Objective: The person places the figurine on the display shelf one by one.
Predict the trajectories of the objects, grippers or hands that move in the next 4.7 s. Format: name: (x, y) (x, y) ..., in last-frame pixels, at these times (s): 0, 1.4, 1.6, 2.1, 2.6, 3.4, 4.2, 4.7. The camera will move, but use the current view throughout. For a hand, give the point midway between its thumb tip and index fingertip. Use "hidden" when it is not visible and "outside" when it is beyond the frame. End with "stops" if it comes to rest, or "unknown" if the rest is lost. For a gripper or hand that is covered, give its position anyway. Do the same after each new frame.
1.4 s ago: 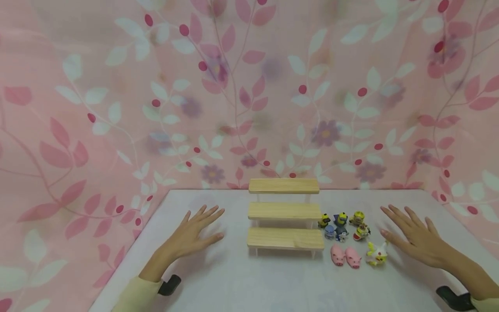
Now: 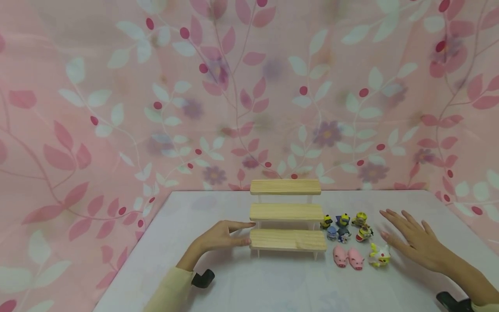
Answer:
white and yellow Pikachu figurine: (380, 257) (380, 257) (381, 254) (380, 254) (378, 244) (330, 225) (294, 223) (274, 228)
right hand: (382, 223) (379, 250) (378, 255) (380, 259) (374, 248) (327, 230) (290, 228) (270, 232)

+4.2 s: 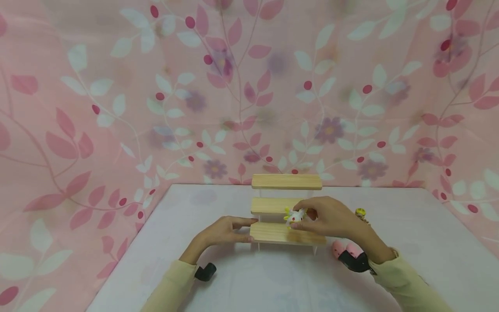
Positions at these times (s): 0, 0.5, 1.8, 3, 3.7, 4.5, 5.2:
white and yellow Pikachu figurine: (296, 218) (275, 222) (261, 223) stops
right hand: (292, 222) (271, 225) (257, 225) (277, 222) (298, 227) (317, 232) (338, 242)

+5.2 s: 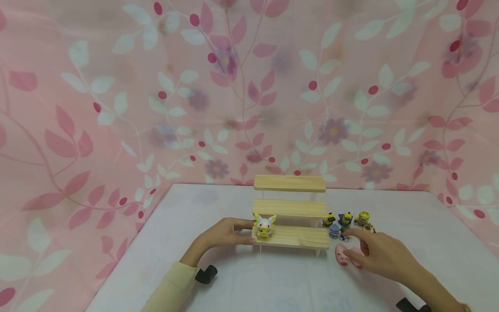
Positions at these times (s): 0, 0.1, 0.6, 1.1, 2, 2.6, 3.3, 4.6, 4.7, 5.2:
pink pig figurine: (356, 255) (356, 255) (356, 255) (357, 254) (359, 254) (356, 248) (336, 238) (302, 228) (300, 228) (291, 230)
right hand: (342, 246) (344, 248) (349, 253) (354, 258) (357, 258) (353, 253) (334, 243) (299, 233) (297, 233) (287, 235)

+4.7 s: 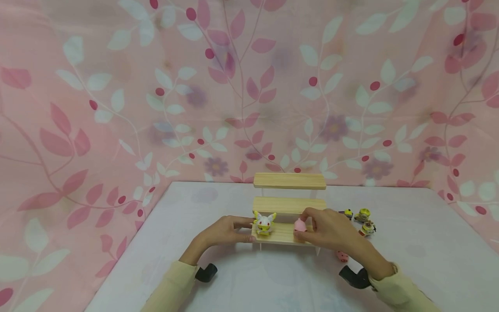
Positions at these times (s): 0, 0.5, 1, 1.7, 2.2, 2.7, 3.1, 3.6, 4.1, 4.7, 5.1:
pink pig figurine: (300, 226) (291, 228) (289, 228) stops
right hand: (297, 231) (287, 233) (285, 234) (299, 232) (311, 235) (325, 241) (332, 243) (337, 248) (340, 253) (341, 255) (344, 254)

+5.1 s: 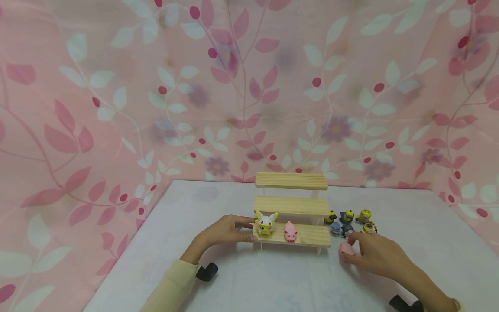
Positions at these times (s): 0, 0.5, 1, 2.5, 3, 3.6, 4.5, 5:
pink pig figurine: (346, 250) (348, 245) (343, 239) (318, 231) stops
right hand: (345, 255) (345, 250) (340, 245) (315, 236) (321, 234) (334, 236) (336, 231) (335, 229)

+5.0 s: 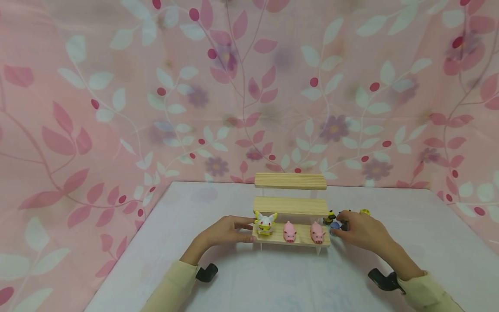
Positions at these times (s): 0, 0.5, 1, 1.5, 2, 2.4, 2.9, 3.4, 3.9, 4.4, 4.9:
small blue figurine: (336, 225) (336, 226) (335, 226) (336, 228) (339, 227) (337, 223) (320, 216) (296, 206) (279, 198) (267, 197) (265, 198)
right hand: (334, 229) (335, 230) (335, 230) (336, 232) (337, 230) (336, 227) (318, 220) (295, 210) (277, 201) (265, 199) (263, 200)

